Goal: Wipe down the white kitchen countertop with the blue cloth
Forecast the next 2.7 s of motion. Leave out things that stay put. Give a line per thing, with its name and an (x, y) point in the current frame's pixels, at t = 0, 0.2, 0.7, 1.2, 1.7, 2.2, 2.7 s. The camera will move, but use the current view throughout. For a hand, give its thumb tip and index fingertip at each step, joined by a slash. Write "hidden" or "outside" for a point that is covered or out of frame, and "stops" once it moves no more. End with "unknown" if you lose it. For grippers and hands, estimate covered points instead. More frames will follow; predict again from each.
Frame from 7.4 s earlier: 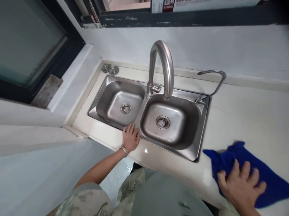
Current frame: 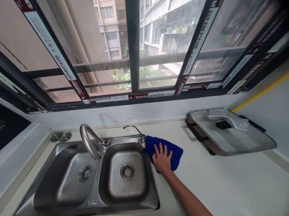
blue cloth: (163, 153) (160, 142) (156, 133) (161, 165) outside outside outside
right hand: (155, 155)/(155, 145) (152, 144)/(152, 136) (149, 134)/(150, 127) (156, 169)/(152, 157) outside/(166, 209) outside/(205, 208) outside/(157, 214)

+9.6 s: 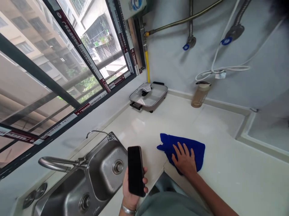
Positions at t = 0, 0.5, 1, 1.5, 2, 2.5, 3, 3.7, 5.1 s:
blue cloth: (183, 152) (182, 142) (183, 143) (171, 140) (173, 145) (166, 141) (178, 153) (176, 136) (200, 129)
black smartphone: (136, 171) (132, 165) (132, 175) (134, 173) (135, 172) (147, 172) (152, 172) (149, 170) (154, 144)
left hand: (130, 166)/(142, 166) (125, 164)/(138, 165) (126, 182)/(130, 170) unknown
right hand: (175, 154)/(174, 144) (174, 145)/(176, 137) (172, 146)/(175, 138) (166, 143)/(164, 134) (165, 147)/(165, 138) (160, 144)/(160, 135) (173, 156)/(170, 146) (169, 138)/(169, 131) (189, 130)/(195, 124)

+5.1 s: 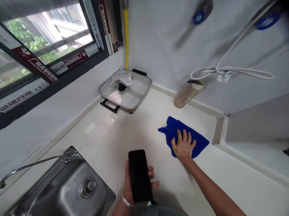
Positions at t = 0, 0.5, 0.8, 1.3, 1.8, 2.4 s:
blue cloth: (184, 138) (167, 124) (167, 124) (166, 134) (170, 151) (184, 156)
black smartphone: (140, 176) (135, 170) (133, 176) (134, 196) (141, 213) (136, 189)
left hand: (127, 160)/(146, 167) (125, 157)/(140, 159) (125, 160)/(142, 167) (122, 173)/(145, 171) (123, 184)/(149, 180) (124, 169)/(144, 165)
right hand: (174, 139)/(179, 131) (158, 125)/(163, 118) (158, 125)/(162, 118) (158, 136)/(160, 127) (164, 155)/(164, 144) (175, 159)/(177, 147)

